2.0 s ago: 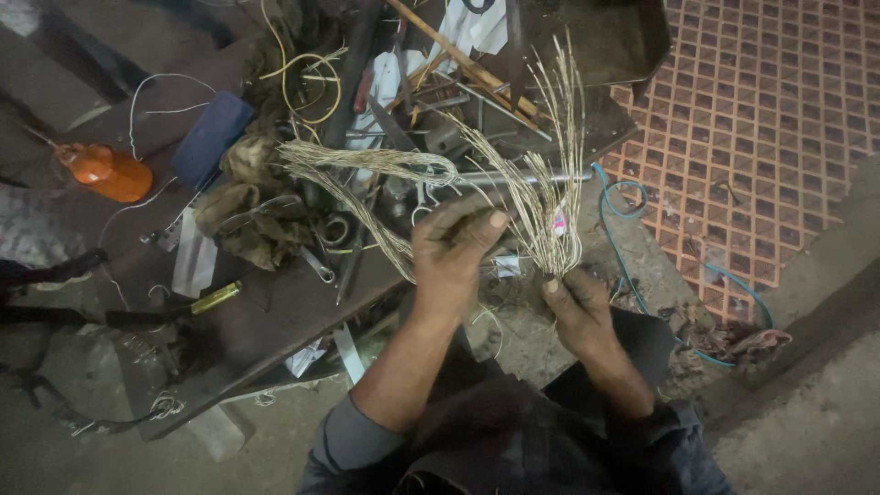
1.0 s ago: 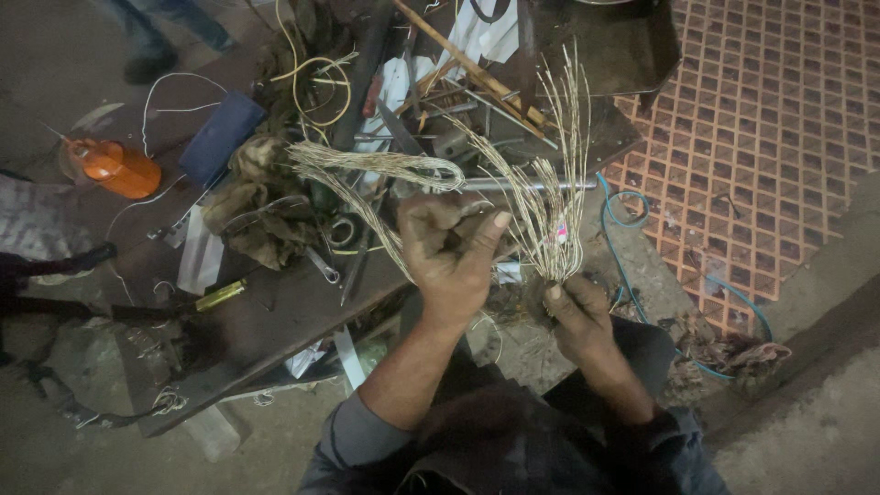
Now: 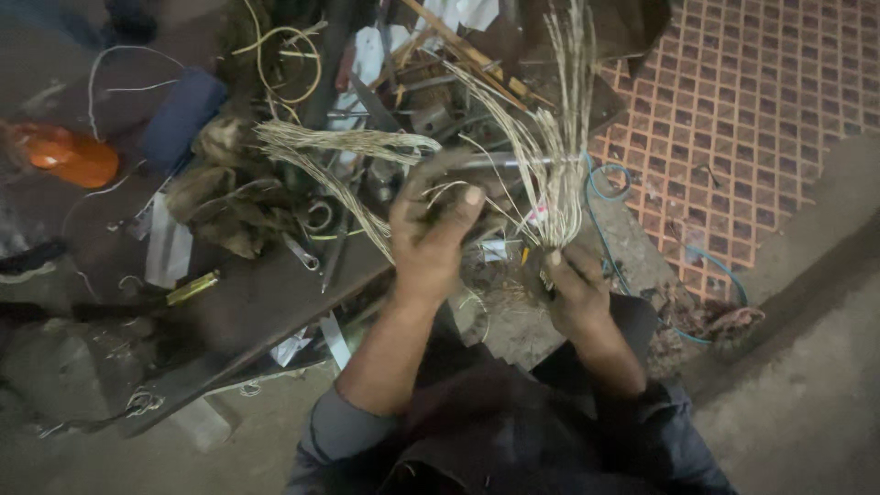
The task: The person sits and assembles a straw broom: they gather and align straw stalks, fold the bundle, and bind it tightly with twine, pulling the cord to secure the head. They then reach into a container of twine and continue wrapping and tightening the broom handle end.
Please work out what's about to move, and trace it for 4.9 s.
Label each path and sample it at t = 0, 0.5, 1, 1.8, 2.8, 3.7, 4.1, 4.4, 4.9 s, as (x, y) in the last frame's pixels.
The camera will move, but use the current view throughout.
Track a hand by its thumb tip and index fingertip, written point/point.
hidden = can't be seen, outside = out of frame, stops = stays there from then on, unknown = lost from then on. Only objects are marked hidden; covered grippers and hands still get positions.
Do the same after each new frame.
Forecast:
fanned bundle of straw-colored strands: (553, 193) (550, 186) (543, 185) (560, 185) (578, 186) (599, 229) (595, 262) (586, 261) (583, 259)
left hand: (475, 196)/(463, 163) (478, 190)/(477, 160) (497, 195)/(492, 169) (510, 184)/(507, 169) (519, 204)/(499, 196) (545, 272)/(522, 260) (548, 277)/(526, 264) (533, 255)/(531, 235) (524, 260)/(519, 245)
right hand: (552, 256)/(538, 274) (551, 244)/(535, 261) (547, 247)/(535, 266) (552, 254)/(536, 267) (565, 247)/(548, 251) (583, 293)/(559, 288) (575, 316)/(558, 313) (567, 314)/(552, 310) (571, 305)/(555, 310)

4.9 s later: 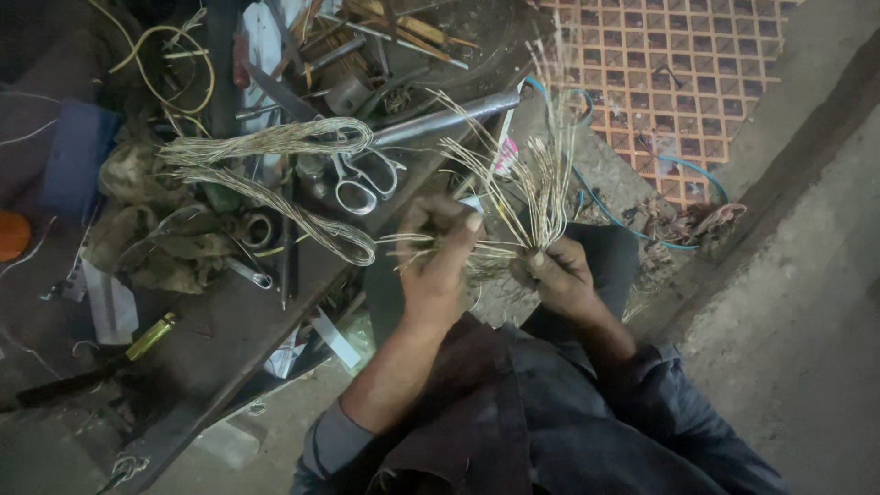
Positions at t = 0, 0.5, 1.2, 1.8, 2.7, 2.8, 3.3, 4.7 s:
fanned bundle of straw-colored strands: (538, 208) (539, 208) (547, 204) (546, 202) (550, 197) stops
left hand: (474, 225)/(466, 210) (485, 213)/(478, 207) (487, 221)/(479, 213) (477, 221)/(464, 208) (503, 192)/(493, 181) (504, 196)/(491, 190) (491, 197)/(483, 171) (513, 198)/(501, 181)

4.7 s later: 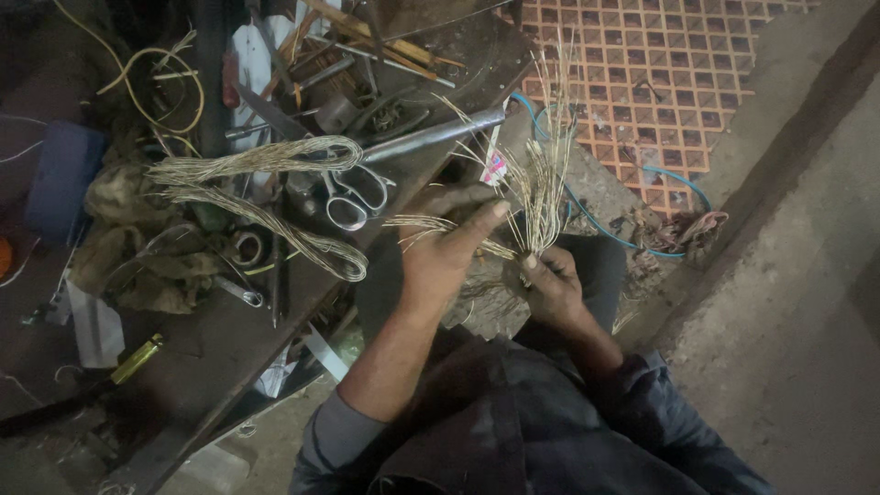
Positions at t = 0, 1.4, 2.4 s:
left hand: (499, 213)/(487, 196) (499, 215)/(460, 214) (491, 209)/(478, 200)

